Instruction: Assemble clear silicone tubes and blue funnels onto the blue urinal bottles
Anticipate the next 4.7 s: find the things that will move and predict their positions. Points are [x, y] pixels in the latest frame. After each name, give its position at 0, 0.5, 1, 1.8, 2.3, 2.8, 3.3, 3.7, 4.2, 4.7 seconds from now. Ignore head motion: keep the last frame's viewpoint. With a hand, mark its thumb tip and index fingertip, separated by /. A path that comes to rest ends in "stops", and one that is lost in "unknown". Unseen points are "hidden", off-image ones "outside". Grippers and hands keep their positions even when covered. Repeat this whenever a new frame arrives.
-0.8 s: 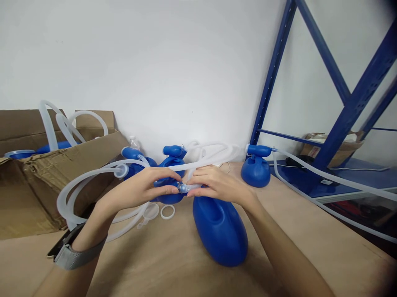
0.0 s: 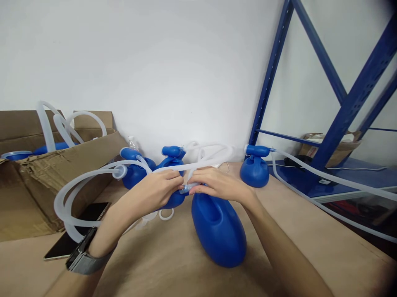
blue funnel with handle: [167, 198] [168, 199] [166, 192] [163, 200] [163, 200] [164, 199] [162, 191] [157, 189] [156, 190] [153, 192]
left hand: [179, 185]/[178, 193] [176, 184]/[178, 191] [182, 196]/[181, 184] [178, 181]/[180, 187] [181, 180]/[182, 187] [189, 191]/[189, 184] [178, 194]/[175, 190] [176, 190]/[178, 180] [178, 189]/[174, 181] [177, 191]/[172, 186]
right hand: [188, 191]/[188, 191] [190, 187]/[190, 191] [187, 189]/[183, 180] [185, 191]/[188, 189] [183, 195]/[187, 189] [183, 185]/[184, 180] [179, 194]/[172, 168] [175, 191]/[170, 165] [172, 194]/[170, 169] [169, 193]/[171, 171]

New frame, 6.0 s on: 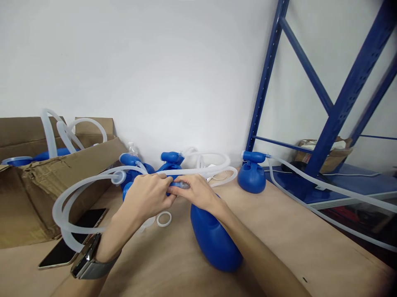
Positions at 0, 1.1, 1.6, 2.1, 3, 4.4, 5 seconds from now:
blue funnel with handle: [148, 191] [153, 223] [163, 228] [148, 242] stops
blue urinal bottle: [216, 237] [216, 237] [216, 237] [216, 237] [227, 219] [231, 220] [231, 222]
clear silicone tube: [203, 171] [194, 177] [195, 183] [187, 184] [187, 195] [189, 188] [189, 188]
left hand: [170, 189]/[166, 189] [178, 204]/[174, 206] [183, 204]/[179, 205] [189, 195]/[192, 192] unknown
right hand: [166, 188]/[173, 191] [183, 214]/[185, 207] [201, 238]/[198, 237] [206, 273]/[194, 266] [213, 181]/[210, 180] [208, 196]/[203, 194] [211, 191]/[206, 189]

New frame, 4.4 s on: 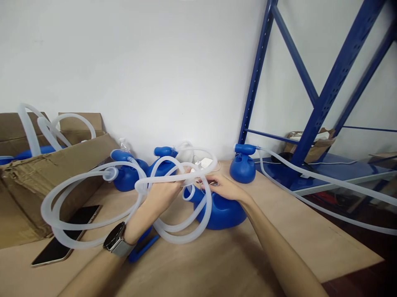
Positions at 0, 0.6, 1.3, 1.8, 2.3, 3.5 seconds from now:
blue urinal bottle: [221, 209] [221, 210] [225, 207] [227, 208] [227, 207] [229, 203]
clear silicone tube: [181, 181] [182, 181] [181, 193] [181, 186] [180, 189] [178, 181]
left hand: [178, 181]/[187, 171] [177, 182]/[186, 168] [177, 192]/[179, 177] [197, 198]/[198, 200] [202, 200]/[200, 202] [198, 196]/[198, 194]
right hand: [199, 188]/[195, 187] [203, 183]/[199, 182] [208, 182]/[206, 184] [209, 183]/[206, 178] [206, 201]/[203, 190] [207, 199]/[207, 186]

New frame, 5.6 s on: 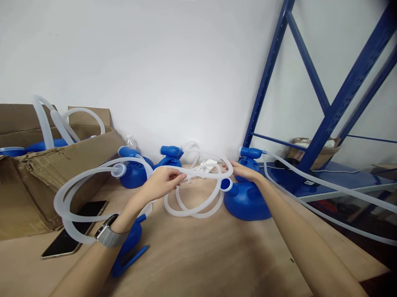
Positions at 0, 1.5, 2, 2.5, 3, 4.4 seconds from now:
left hand: [188, 174]/[180, 186] [197, 211]/[189, 212] [199, 207]/[189, 208] [199, 209]/[189, 209] [193, 206]/[192, 210] [194, 215]/[203, 196]

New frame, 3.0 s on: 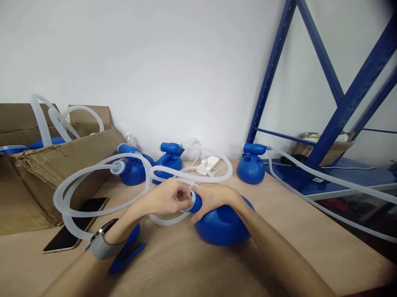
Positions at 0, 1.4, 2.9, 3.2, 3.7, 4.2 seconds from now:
left hand: [190, 204]/[189, 208] [191, 214]/[201, 194] stops
right hand: [193, 223]/[184, 200] [199, 225]/[183, 201] [198, 202]/[190, 200] [198, 199]/[192, 200] [197, 201]/[191, 196] [196, 197]/[193, 196]

